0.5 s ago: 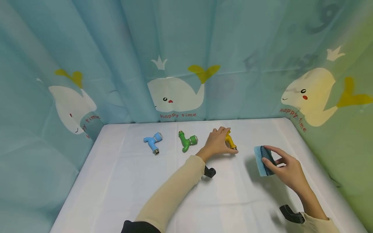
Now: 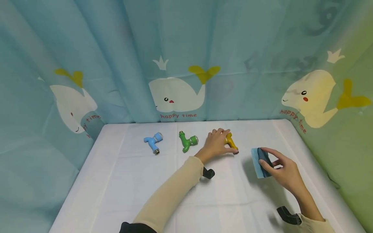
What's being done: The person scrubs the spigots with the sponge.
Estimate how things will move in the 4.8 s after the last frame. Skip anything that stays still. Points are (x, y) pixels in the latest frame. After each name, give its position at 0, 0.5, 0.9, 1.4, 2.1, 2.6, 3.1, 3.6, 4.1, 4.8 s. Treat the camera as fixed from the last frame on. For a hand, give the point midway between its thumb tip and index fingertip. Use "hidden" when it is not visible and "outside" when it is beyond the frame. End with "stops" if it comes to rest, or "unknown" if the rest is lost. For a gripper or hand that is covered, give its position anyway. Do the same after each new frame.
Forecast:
green spigot: (188, 142) (188, 142) (189, 146) (189, 135) (194, 146) (192, 148) (190, 148) (188, 153) (186, 153) (187, 156)
blue sponge: (261, 162) (256, 164) (257, 166) (252, 165) (205, 154) (208, 156) (203, 154) (198, 150) stops
left hand: (233, 140) (189, 133) (191, 139) (188, 134) (192, 144) (190, 146) (187, 148) (187, 149) (186, 152) (187, 154)
right hand: (262, 155) (256, 157) (258, 159) (252, 158) (205, 148) (204, 151) (201, 150) (197, 146) (195, 143) (195, 142)

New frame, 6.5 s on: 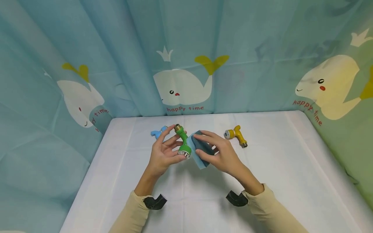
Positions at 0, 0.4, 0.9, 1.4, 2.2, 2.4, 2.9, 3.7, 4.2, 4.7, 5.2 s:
green spigot: (184, 142) (185, 145) (182, 145) (183, 148) (183, 148) (182, 144) (183, 149) (192, 162) stops
blue sponge: (200, 150) (200, 148) (201, 151) (203, 149) (196, 149) (200, 148) (196, 146) (204, 144) (202, 147) (207, 145) (202, 146)
left hand: (180, 141) (182, 145) (177, 145) (175, 146) (179, 145) (177, 143) (180, 146) (192, 162) (192, 160) stops

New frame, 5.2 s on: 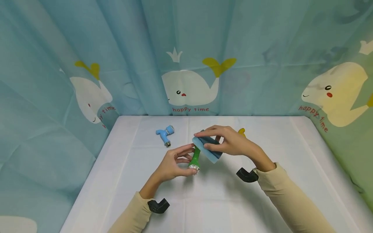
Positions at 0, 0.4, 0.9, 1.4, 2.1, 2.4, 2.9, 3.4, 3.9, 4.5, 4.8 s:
green spigot: (195, 159) (194, 155) (191, 149) (186, 147) (193, 152) (192, 152) (193, 151) (194, 153) (189, 147) stops
blue sponge: (207, 146) (208, 145) (204, 153) (219, 156) (218, 156) (211, 157) (212, 155) (211, 160) (209, 150) (207, 148) (206, 146)
left hand: (195, 158) (194, 154) (190, 149) (186, 143) (189, 145) (188, 145) (191, 148) (191, 150) (184, 141) (184, 140) (184, 137)
right hand: (202, 141) (202, 141) (200, 152) (214, 151) (217, 151) (210, 151) (208, 151) (208, 152) (210, 145) (207, 142) (209, 141)

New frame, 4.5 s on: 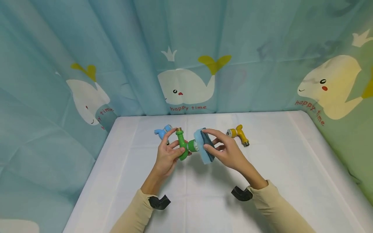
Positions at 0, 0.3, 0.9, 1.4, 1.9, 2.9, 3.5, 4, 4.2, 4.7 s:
blue sponge: (204, 146) (203, 143) (204, 139) (204, 137) (214, 136) (218, 144) (203, 152) (204, 151) (200, 153) (203, 149)
left hand: (181, 138) (181, 136) (178, 135) (182, 137) (177, 135) (185, 141) (186, 142) (186, 143) (187, 143) (182, 140)
right hand: (204, 140) (205, 139) (201, 139) (198, 135) (210, 135) (214, 142) (197, 149) (197, 149) (195, 151) (197, 144)

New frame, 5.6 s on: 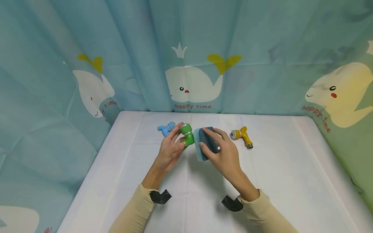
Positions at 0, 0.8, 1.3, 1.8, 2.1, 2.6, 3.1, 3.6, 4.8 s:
green spigot: hidden hidden hidden hidden (210, 132) (214, 135) (211, 134) (216, 128) (216, 128)
blue spigot: (166, 129) (166, 129) (166, 129) (166, 129) (166, 129) (166, 129) (166, 129) hidden (184, 127)
blue sponge: (205, 144) (205, 140) (203, 142) (233, 137) (247, 139) (251, 144) (246, 145) (249, 149) (244, 155)
left hand: (184, 132) (183, 131) (184, 129) (193, 129) (206, 130) (214, 134) (214, 134) (182, 129) (180, 122)
right hand: (200, 138) (200, 134) (201, 135) (231, 131) (247, 133) (253, 137) (250, 139) (252, 143) (246, 149)

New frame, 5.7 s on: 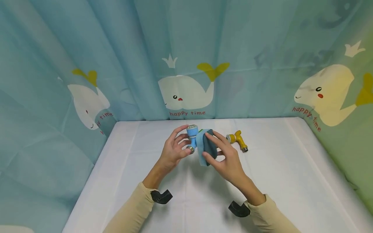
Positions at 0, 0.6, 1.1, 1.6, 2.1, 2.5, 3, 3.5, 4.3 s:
blue spigot: (192, 138) (192, 145) (190, 146) (185, 141) (185, 139) (186, 140) (187, 141) (183, 140) (179, 137)
blue sponge: (206, 147) (204, 138) (204, 138) (196, 143) (197, 148) (201, 146) (202, 149) (204, 148) (195, 147)
left hand: (189, 136) (190, 141) (187, 144) (184, 139) (182, 138) (180, 138) (182, 142) (179, 139) (174, 135)
right hand: (203, 146) (199, 142) (201, 135) (194, 144) (193, 148) (194, 144) (198, 143) (200, 143) (194, 139)

